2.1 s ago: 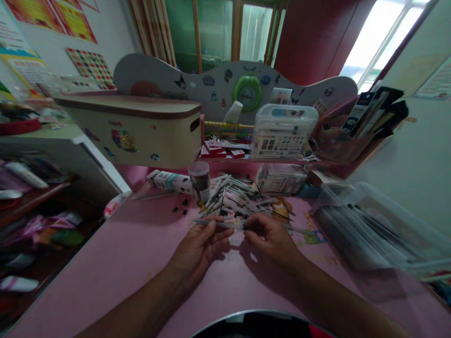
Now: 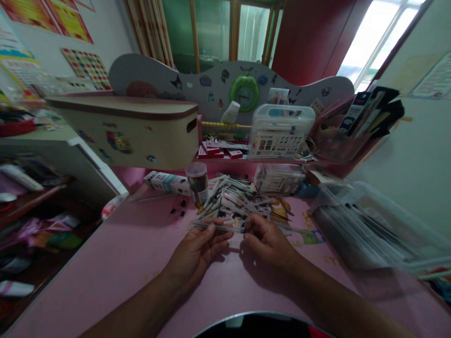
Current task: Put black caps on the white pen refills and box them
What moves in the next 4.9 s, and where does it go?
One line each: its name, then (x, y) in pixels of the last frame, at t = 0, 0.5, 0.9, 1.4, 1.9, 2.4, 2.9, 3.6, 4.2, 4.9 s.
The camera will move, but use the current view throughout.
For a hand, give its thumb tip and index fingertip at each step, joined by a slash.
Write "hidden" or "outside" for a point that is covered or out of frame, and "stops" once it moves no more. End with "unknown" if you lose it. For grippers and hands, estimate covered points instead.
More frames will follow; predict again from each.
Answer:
translucent white pen: (219, 227) (219, 227) (219, 227) (205, 240) (209, 244) (213, 249) (216, 253) (229, 247) (231, 245) (239, 250)
left hand: (218, 226)/(220, 223) (218, 225)/(219, 223) (217, 226)/(219, 223) (212, 222)/(215, 228) (213, 225)/(221, 228) (219, 228)/(227, 232) (225, 233)/(230, 237) (234, 245)/(239, 253) (239, 247)/(238, 259) (242, 262)/(240, 260)
right hand: (245, 237)/(246, 236) (245, 236)/(246, 235) (254, 220)/(252, 228) (268, 208)/(270, 217) (262, 224)/(257, 222) (260, 225)/(256, 220) (257, 224)/(252, 220) (242, 231)/(244, 227) (239, 237)/(241, 236) (242, 257)/(241, 254)

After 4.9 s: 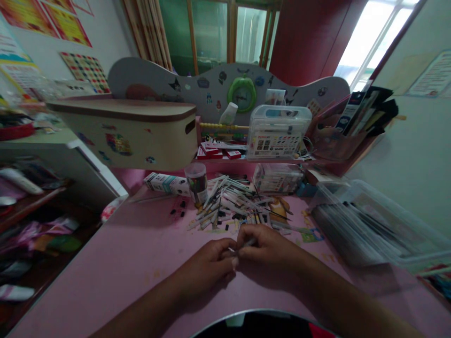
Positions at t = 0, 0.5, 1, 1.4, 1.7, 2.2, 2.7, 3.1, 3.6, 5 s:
translucent white pen: (238, 249) (298, 213) (363, 215) hidden hidden hidden hidden hidden hidden hidden
translucent white pen: hidden hidden hidden hidden hidden hidden (279, 217) (232, 245) (218, 263) (218, 260)
left hand: (242, 260)/(240, 259) (221, 232)/(231, 230) (228, 244)/(233, 235) (228, 245)/(232, 236) (228, 246)/(233, 236) (225, 245)/(232, 235) (227, 246)/(233, 237) (238, 252)/(239, 246) (222, 229)/(227, 234) (233, 245)/(239, 244)
right hand: (242, 256)/(240, 253) (307, 218)/(301, 220) (377, 195)/(375, 225) (366, 231)/(379, 245) (345, 203)/(342, 210) (289, 224)/(282, 220) (286, 222)/(285, 223) (239, 256)/(240, 253) (272, 209)/(268, 210) (255, 218)/(255, 219)

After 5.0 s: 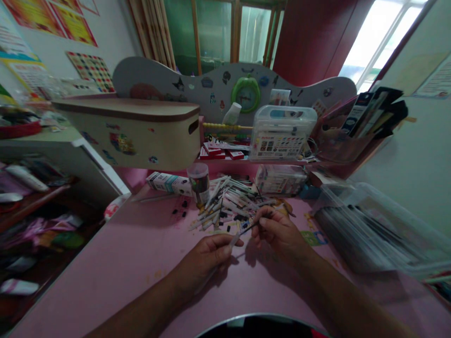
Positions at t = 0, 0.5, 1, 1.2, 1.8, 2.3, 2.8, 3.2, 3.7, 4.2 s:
translucent white pen: (219, 262) (216, 269) (216, 265) (212, 268) (210, 271) (215, 272) (216, 271) (216, 271) (218, 269) (228, 244)
thin black ink refill: (249, 228) (240, 234) hidden hidden hidden hidden hidden hidden hidden hidden
small black pen cap: hidden hidden hidden hidden hidden (255, 229) (243, 243) (242, 244) (241, 245) hidden
left hand: (235, 247)/(241, 246) (234, 250)/(239, 252) (225, 246)/(230, 243) (227, 241)/(233, 231) (230, 246)/(236, 236) (234, 252)/(234, 247) (237, 254)/(237, 251) (237, 256)/(238, 255) (238, 256)/(235, 259) (231, 243)/(232, 253)
right hand: (257, 220)/(257, 221) (247, 240)/(244, 228) (281, 214)/(280, 218) (276, 220)/(273, 224) (268, 222)/(266, 223) (258, 230)/(255, 228) (247, 247)/(246, 245) (250, 246)/(243, 247) (248, 248)/(241, 249) (252, 237)/(248, 234)

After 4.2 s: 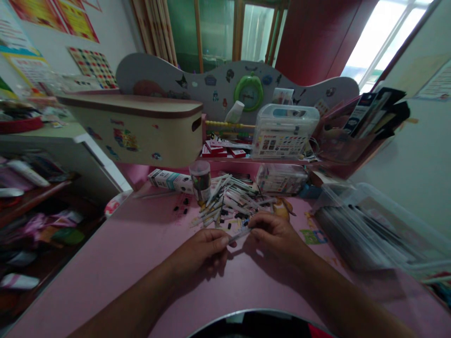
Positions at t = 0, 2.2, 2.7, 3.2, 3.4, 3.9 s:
translucent white pen: (229, 240) (230, 234) (230, 235) (230, 235) (221, 222) (215, 223)
left hand: (232, 240)/(233, 249) (227, 241)/(234, 246) (227, 242)/(234, 246) (229, 242)/(234, 244) (224, 229)/(223, 229) (224, 227)/(220, 225)
right hand: (252, 235)/(249, 231) (256, 224)/(260, 233) (257, 225)/(260, 231) (258, 220)/(258, 222) (276, 202)/(273, 205) (281, 224)/(279, 227)

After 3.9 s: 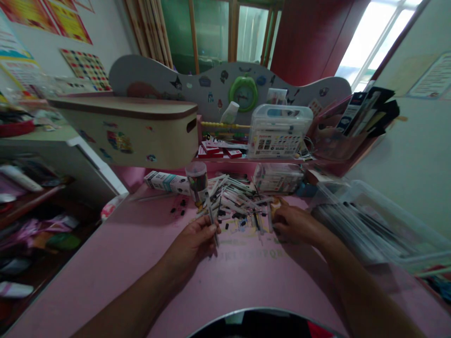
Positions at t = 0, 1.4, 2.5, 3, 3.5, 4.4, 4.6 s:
translucent white pen: (212, 223) (217, 227) (214, 229) (214, 229) (214, 229) (335, 171) (372, 208)
left hand: (221, 227)/(217, 225) (221, 223)/(221, 223) (224, 225)/(221, 227) (225, 225)/(221, 227) (226, 226)/(221, 226) (235, 243)/(231, 230) (236, 242)/(232, 232)
right hand: (278, 223)/(277, 226) (242, 241)/(242, 247) (236, 235)/(240, 243) (235, 236)/(240, 242) (235, 232)/(242, 239) (352, 195)/(352, 197) (367, 208)/(376, 216)

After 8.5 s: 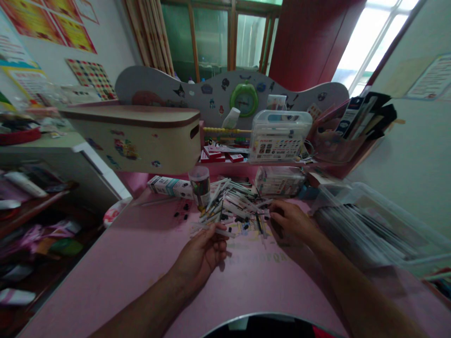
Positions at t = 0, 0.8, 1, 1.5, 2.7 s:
left hand: (215, 228)/(222, 229) (211, 224)/(215, 224) (211, 224)/(214, 225) (211, 224)/(213, 223) (213, 225)/(216, 227)
right hand: (273, 214)/(272, 217) (277, 211)/(283, 213) (278, 211)/(285, 214) (276, 211)/(283, 214) (275, 217)/(271, 218)

